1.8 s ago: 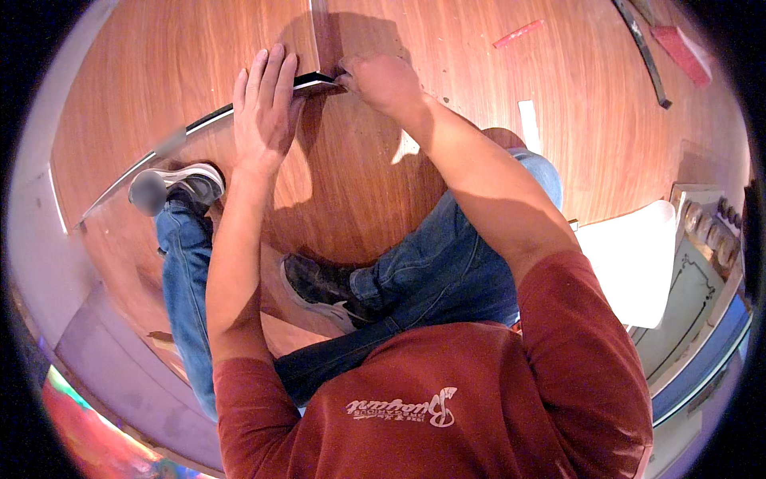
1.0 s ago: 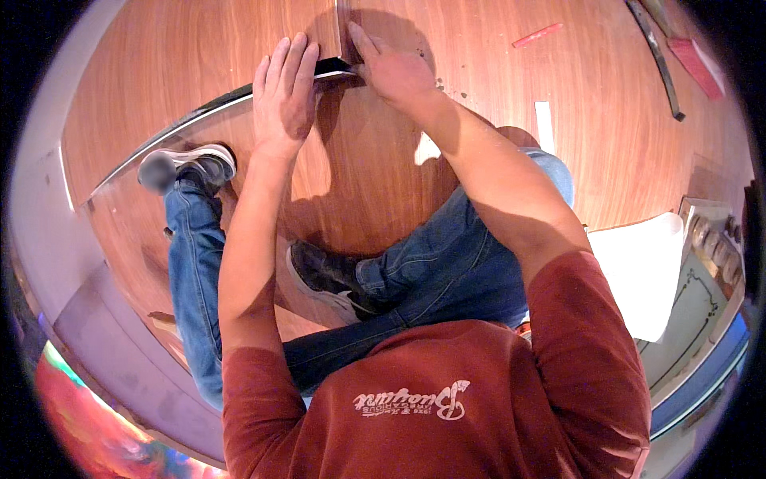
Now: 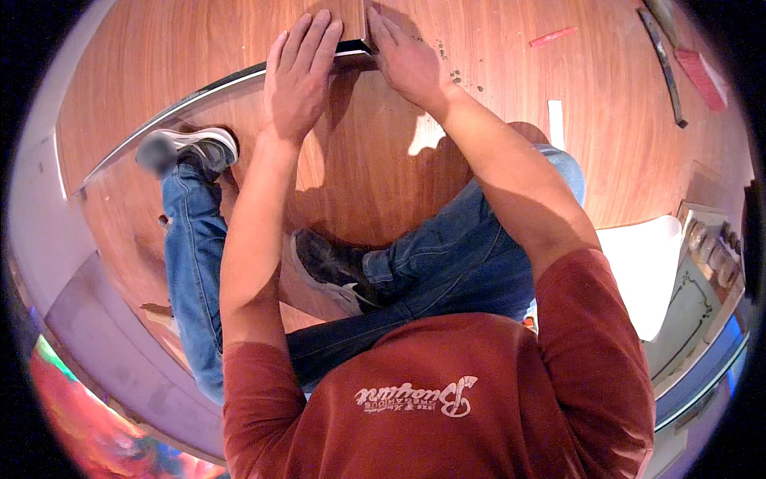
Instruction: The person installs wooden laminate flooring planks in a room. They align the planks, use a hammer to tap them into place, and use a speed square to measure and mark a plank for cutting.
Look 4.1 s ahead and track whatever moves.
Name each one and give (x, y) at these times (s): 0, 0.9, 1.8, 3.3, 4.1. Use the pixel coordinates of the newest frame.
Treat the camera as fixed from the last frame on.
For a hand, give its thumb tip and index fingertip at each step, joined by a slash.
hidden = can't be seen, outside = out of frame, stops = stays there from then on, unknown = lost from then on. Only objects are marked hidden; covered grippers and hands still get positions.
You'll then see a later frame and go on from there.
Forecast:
left hand: (326, 61)/(334, 25) (326, 60)/(326, 21) (350, 56)/(361, 27) (308, 65)/(288, 16) (299, 73)/(288, 55)
right hand: (380, 48)/(371, 12) (367, 57)/(369, 12) (383, 59)/(378, 50) (378, 60)/(374, 48) (384, 28)/(376, 13)

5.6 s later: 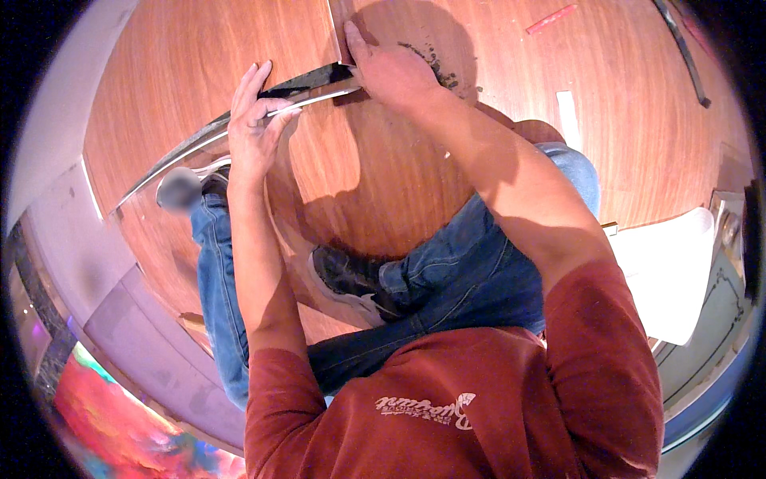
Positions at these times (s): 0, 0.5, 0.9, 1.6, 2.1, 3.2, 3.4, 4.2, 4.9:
long wood-grain laminate strip: (215, 140) (217, 136) (217, 132) (226, 122) (235, 121) (233, 125) (234, 123) (233, 124) (226, 126)
right hand: (361, 66)/(357, 26) (369, 74)/(361, 36) (356, 75)/(370, 57) (365, 70)/(371, 55) (373, 71)/(367, 55) (370, 77)/(368, 69) (372, 75)/(369, 69) (374, 76)/(370, 70) (389, 55)/(387, 52)

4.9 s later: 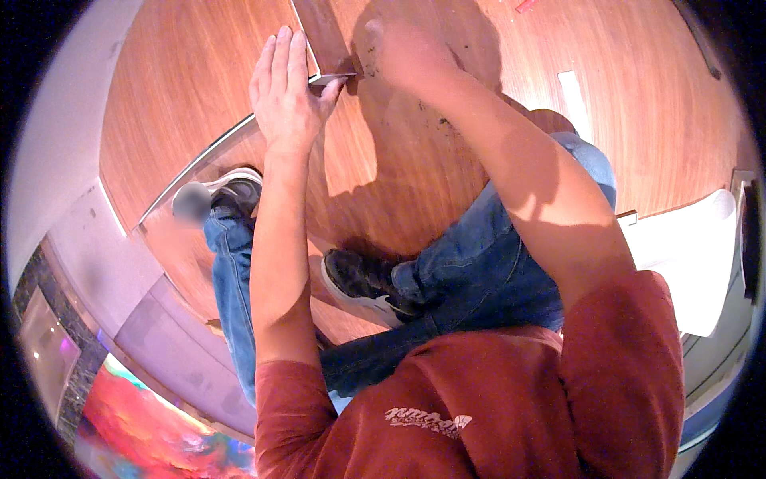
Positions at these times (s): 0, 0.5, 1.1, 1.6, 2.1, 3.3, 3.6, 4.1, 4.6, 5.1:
long wood-grain laminate strip: (223, 144) (236, 133) (238, 128) (238, 130) (238, 129) (240, 127) (237, 132) (231, 137) (234, 138) (216, 150)
left hand: (336, 78)/(303, 33) (335, 88)/(303, 41) (337, 85)/(299, 40) (336, 82)/(299, 43) (338, 81)/(299, 41) (339, 82)/(294, 44) (339, 83)/(296, 43) (340, 81)/(294, 44) (342, 78)/(295, 43) (316, 75)/(286, 47)
right hand: (377, 53)/(377, 51) (344, 104)/(334, 103) (343, 107)/(338, 102) (347, 111)/(344, 103) (361, 104)/(359, 80) (375, 87)/(379, 74) (370, 77)/(365, 66) (374, 78)/(364, 70) (374, 76)/(364, 67) (342, 79)/(346, 58)

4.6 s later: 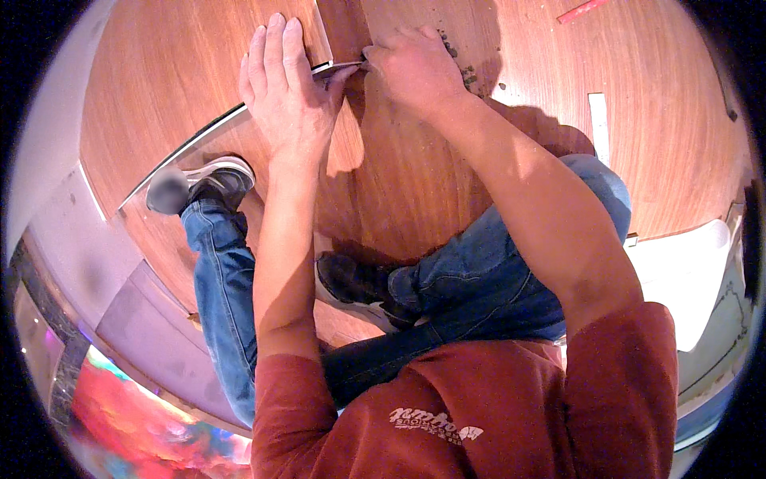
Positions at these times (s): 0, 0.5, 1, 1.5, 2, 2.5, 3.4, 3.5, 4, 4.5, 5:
long wood-grain laminate strip: (218, 129) (197, 143) (199, 141) (194, 142) (191, 148) (127, 238) (313, 72) (304, 77) (198, 145) (196, 143) (212, 134)
left hand: (350, 65)/(300, 19) (321, 60)/(288, 23) (319, 62)/(297, 22) (328, 54)/(303, 17) (327, 55)/(302, 19) (323, 57)/(296, 18) (276, 90)/(223, 56) (270, 93)/(217, 60) (270, 94)/(219, 64) (277, 89)/(225, 60) (334, 67)/(286, 22)
right hand: (384, 65)/(373, 53) (350, 66)/(357, 42) (355, 63)/(363, 52) (372, 59)/(376, 52) (354, 59)/(375, 45) (338, 52)/(340, 30) (345, 46)/(370, 19) (335, 50)/(355, 25) (342, 62)/(371, 44) (347, 61)/(367, 39) (392, 58)/(380, 28)

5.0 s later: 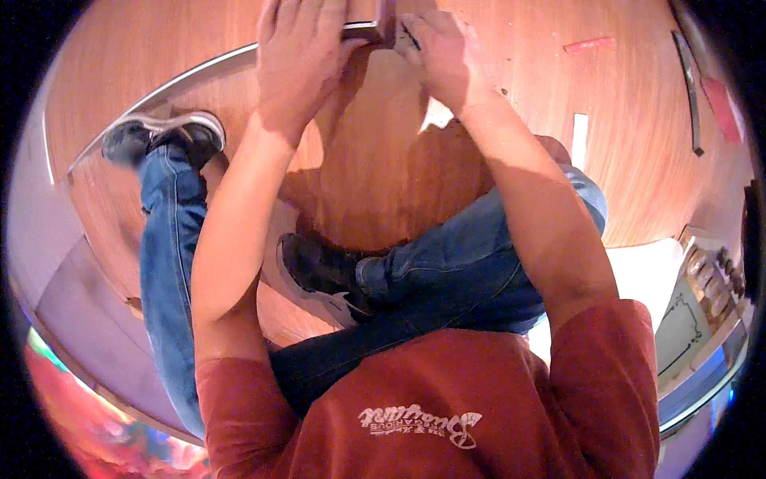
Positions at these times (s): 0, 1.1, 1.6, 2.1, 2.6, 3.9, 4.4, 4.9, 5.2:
long wood-grain laminate strip: (209, 72) (229, 66) (227, 62) (234, 59) (219, 56) (173, 75) (168, 65) (143, 94) (124, 103)
left hand: (357, 36)/outside (363, 39)/outside (363, 41)/outside (350, 44)/outside (315, 44)/outside (132, 387)/(94, 390) (249, 440)/(230, 445) outside outside
right hand: (403, 46)/(399, 16) (388, 42)/(382, 40) (349, 76)/(341, 62) (336, 75)/(327, 70) (336, 38)/(318, 55) outside outside outside outside

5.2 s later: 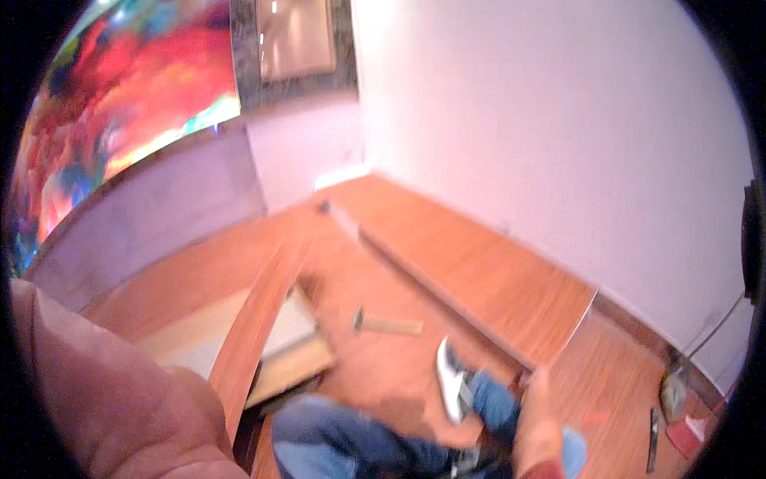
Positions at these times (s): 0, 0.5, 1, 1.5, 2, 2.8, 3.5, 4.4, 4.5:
long wood-grain laminate strip: (437, 295) (442, 305) (441, 312) (445, 313) (439, 309) (475, 336) (484, 341) (463, 338) (460, 340)
left hand: (336, 455)/(309, 380) (402, 222)/(402, 192) (420, 294)/(419, 297) (428, 285)/(416, 287) (447, 300)/(433, 299) (495, 349)/(477, 345) (488, 345)/(482, 356) (476, 347)/(476, 352) (473, 351)/(473, 355)
right hand: (538, 361)/(531, 359) (522, 368)/(514, 371) (547, 392)/(537, 395) (558, 397)/(546, 399) (552, 394)/(542, 396) (524, 372)/(517, 384) (519, 362)/(515, 388) (484, 370)/(487, 383) (474, 374)/(479, 385)

